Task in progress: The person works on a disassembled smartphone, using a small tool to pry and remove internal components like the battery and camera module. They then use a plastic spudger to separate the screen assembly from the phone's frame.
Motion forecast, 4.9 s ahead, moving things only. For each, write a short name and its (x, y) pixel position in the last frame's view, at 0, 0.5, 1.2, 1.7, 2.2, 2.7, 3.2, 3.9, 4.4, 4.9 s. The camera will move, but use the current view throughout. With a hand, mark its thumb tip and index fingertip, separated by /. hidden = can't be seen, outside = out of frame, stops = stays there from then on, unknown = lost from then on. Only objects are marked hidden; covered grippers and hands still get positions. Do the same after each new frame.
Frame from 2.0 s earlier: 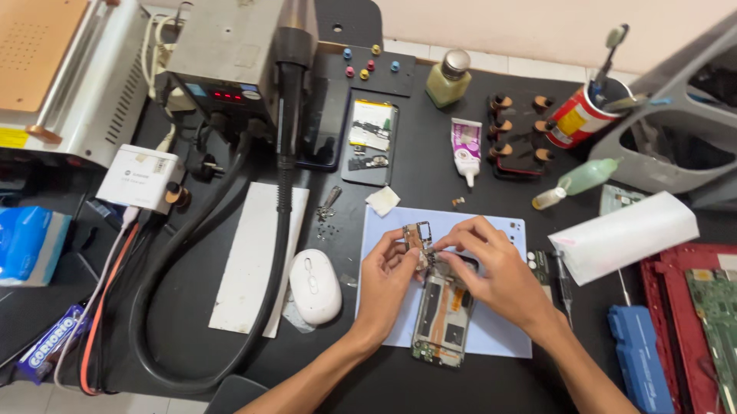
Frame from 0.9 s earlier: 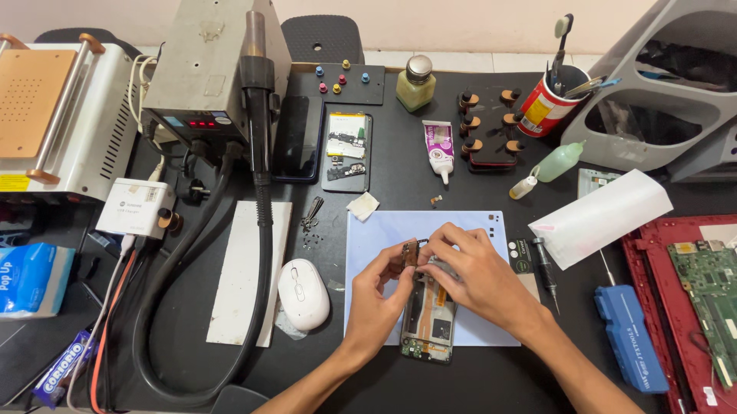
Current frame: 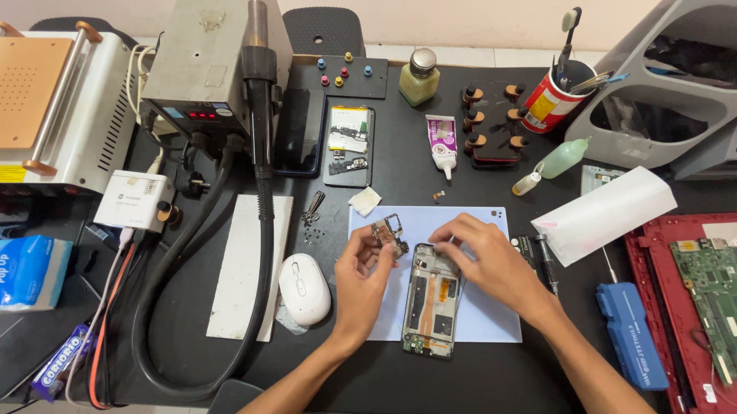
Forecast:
smartphone screen and frame assembly: (433, 301) (433, 301) (433, 301) (433, 301) (433, 301) (433, 301) (433, 301) (433, 290) (456, 305) (385, 245)
small phone motherboard: (389, 235) (382, 227) (367, 221) (370, 219) (388, 226) (344, 133) stops
left hand: (392, 247)/(390, 234) (384, 238)/(383, 226) (371, 226)/(371, 219) (373, 225)/(373, 217) (385, 230)/(385, 222) (384, 228)/(384, 217) (402, 244)/(401, 228) (459, 293)/(428, 243) (456, 286)/(458, 224) (356, 216)/(386, 176)
right hand: (438, 249)/(435, 243) (421, 267)/(426, 261) (362, 166)/(362, 158) (371, 145)/(368, 136) (404, 227)/(402, 216) (351, 124)/(354, 125) (402, 154)/(404, 144) (492, 338)/(488, 327) (491, 332)/(492, 302) (426, 358)/(426, 323)

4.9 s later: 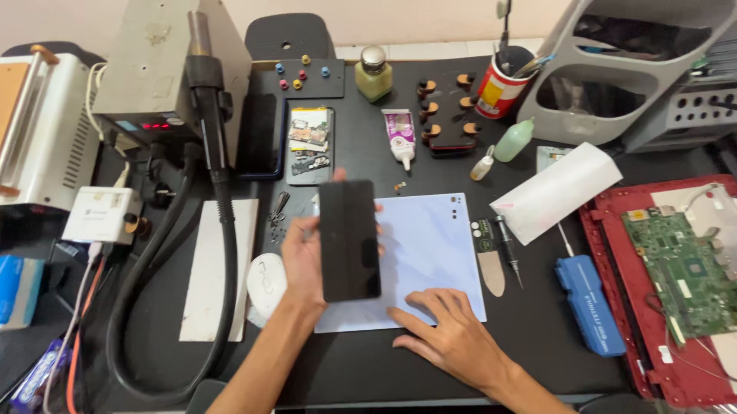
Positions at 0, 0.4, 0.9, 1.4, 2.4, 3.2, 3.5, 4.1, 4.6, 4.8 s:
smartphone screen and frame assembly: (349, 239) (260, 200) (334, 234) (383, 291) (404, 350) (386, 303) (390, 309) (385, 305) (394, 311) (393, 311)
flat pry tool with black label: (487, 256) (487, 256) (487, 256) (487, 256) (487, 256) (487, 256) (498, 261) (545, 253) (494, 321) (480, 310)
light blue work mat: (398, 261) (395, 257) (401, 242) stops
left hand: (315, 214)/(343, 172) (196, 166)/(227, 122) (282, 193)/(322, 164) (324, 239)/(394, 235) (333, 243)/(419, 281) (330, 232)/(390, 243) (341, 232)/(402, 249) (340, 239)/(406, 260) (381, 290)/(413, 279) (379, 293)/(408, 279)
right hand: (399, 345)/(396, 311) (389, 328)/(381, 304) (416, 304)/(415, 277) (481, 281)/(492, 263) (500, 276)/(507, 253) (489, 279)/(491, 237) (503, 289)/(494, 218) (520, 264)/(528, 251) (452, 302)/(452, 288) (438, 295)/(437, 282)

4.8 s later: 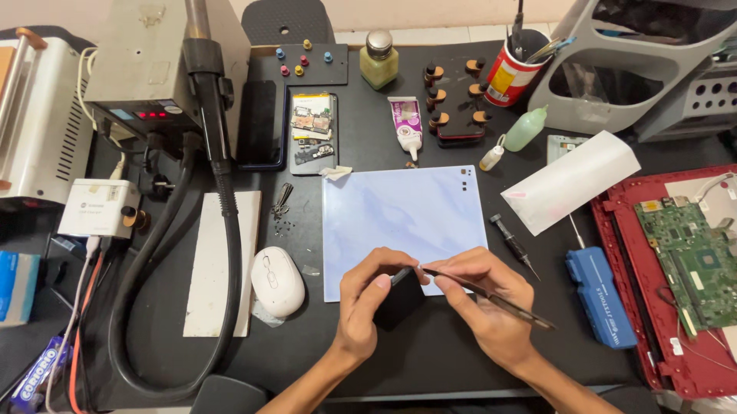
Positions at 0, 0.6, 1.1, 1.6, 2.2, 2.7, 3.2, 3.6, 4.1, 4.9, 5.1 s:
flat pry tool with black label: (487, 297) (482, 302) (481, 307) (481, 310) (473, 309) (465, 311) (489, 305) (482, 308) (479, 312) (476, 319) (484, 305)
left hand: (387, 278)/(415, 265) (390, 282)/(416, 270) (394, 282)/(414, 272) (394, 285)/(414, 275) (387, 275)/(408, 268) (368, 265)/(392, 259) (385, 276)/(404, 267) (392, 285)/(408, 273) stops
right hand: (444, 282)/(444, 269) (437, 288)/(442, 279) (431, 287)/(432, 273) (430, 289)/(432, 280) (427, 290)/(428, 283) (424, 296)/(426, 295) (438, 287)/(441, 280) (425, 290)/(427, 281) (423, 289)/(426, 280) (426, 291)/(428, 284) (433, 292)/(433, 284)

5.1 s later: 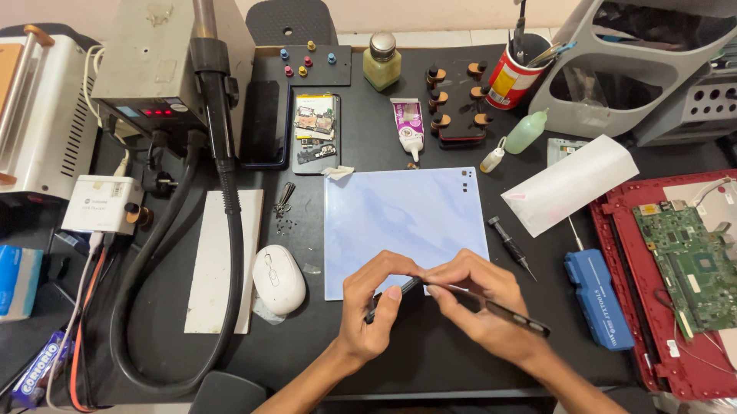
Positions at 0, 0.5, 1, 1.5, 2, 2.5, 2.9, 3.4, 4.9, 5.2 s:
smartphone screen and frame assembly: (405, 296) (406, 296) (399, 298) (392, 293) (399, 300) (454, 291) (532, 295) (560, 304) (532, 313) (532, 320)
flat pry tool with black label: (488, 306) (485, 310) (468, 311) (469, 308) (467, 299) (519, 298) (595, 317) (608, 328) (638, 332) (645, 338)
left hand: (398, 290)/(414, 276) (398, 288)/(412, 274) (383, 274)/(401, 266) (371, 264)/(393, 257) (380, 271)/(399, 265) (439, 256)/(459, 256) (531, 258)/(544, 263) (563, 268)/(574, 271) (509, 243)/(538, 252) (514, 248)/(545, 263)
right hand: (436, 293)/(437, 286) (432, 292)/(434, 284) (422, 291)/(426, 286) (430, 300)/(436, 299) (420, 284)/(422, 277) (472, 274)/(478, 268) (551, 282)/(560, 279) (577, 296)/(585, 295) (572, 309)/(572, 303) (573, 306)/(573, 302)

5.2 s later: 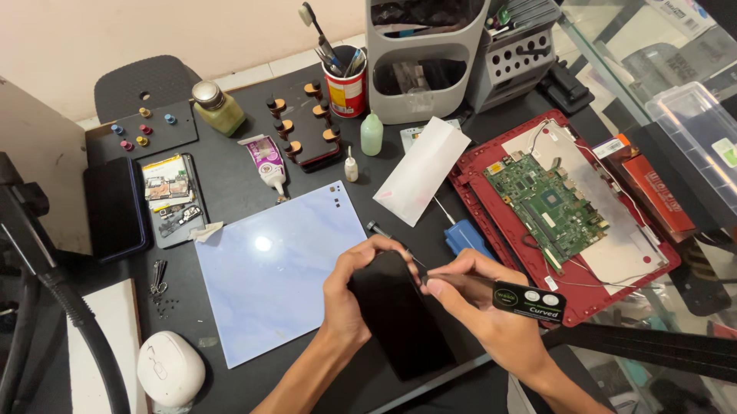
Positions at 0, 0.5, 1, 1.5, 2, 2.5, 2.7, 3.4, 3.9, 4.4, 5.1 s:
smartphone screen and frame assembly: (401, 315) (398, 294) (400, 297) (398, 297) (387, 294) (391, 296) (397, 297) (399, 299) (400, 301) (394, 300) (384, 297)
flat pry tool with black label: (497, 294) (472, 290) (472, 294) (466, 305) (460, 310) (479, 294) (468, 290) (470, 294) (468, 304) (462, 306) (454, 317)
left hand: (366, 254)/(400, 257) (383, 262)/(401, 260) (386, 264)/(403, 261) (383, 265)/(400, 261) (361, 255)/(382, 255) (374, 259)/(392, 258) (381, 266)/(397, 262) (385, 272)/(399, 264) (385, 276)/(401, 266) (378, 267)/(393, 264) (361, 262)/(379, 260)
right hand: (437, 287)/(437, 283) (425, 277)/(425, 268) (426, 281)/(425, 272) (421, 283)/(423, 277) (421, 298)/(422, 295) (431, 279)/(432, 272) (418, 276)/(420, 268) (420, 278)/(422, 270) (419, 282)/(424, 275) (418, 288)/(419, 284) (417, 297)/(416, 294)

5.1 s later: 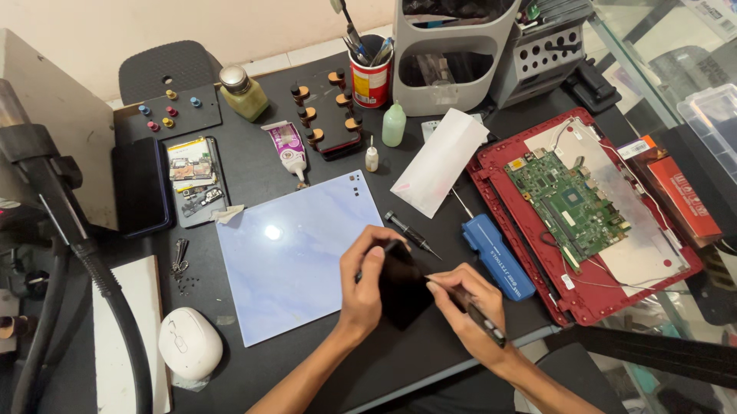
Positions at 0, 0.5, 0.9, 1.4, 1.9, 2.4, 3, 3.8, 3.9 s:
smartphone screen and frame assembly: (402, 284) (390, 287) (359, 278) (401, 235) (382, 237) (340, 251) (370, 277) (399, 285) (398, 286)
flat pry tool with black label: (469, 308) (469, 310) (462, 286) (461, 255) (469, 268) (428, 320) (485, 289) (472, 287) (471, 289)
left hand: (380, 248)/(397, 247) (366, 244)/(388, 245) (319, 201)/(361, 226) (373, 230)/(372, 220) (346, 219)/(354, 216) (287, 190)/(357, 213) (330, 220)/(372, 218) (383, 265)/(404, 250) (382, 268)/(404, 252)
right hand: (432, 287)/(431, 284) (432, 302)/(442, 303) (416, 303)/(423, 303) (419, 251)/(413, 247) (428, 260)/(424, 252) (380, 323)/(377, 320) (441, 273)/(441, 267) (424, 268)/(426, 258) (423, 268)/(424, 258)

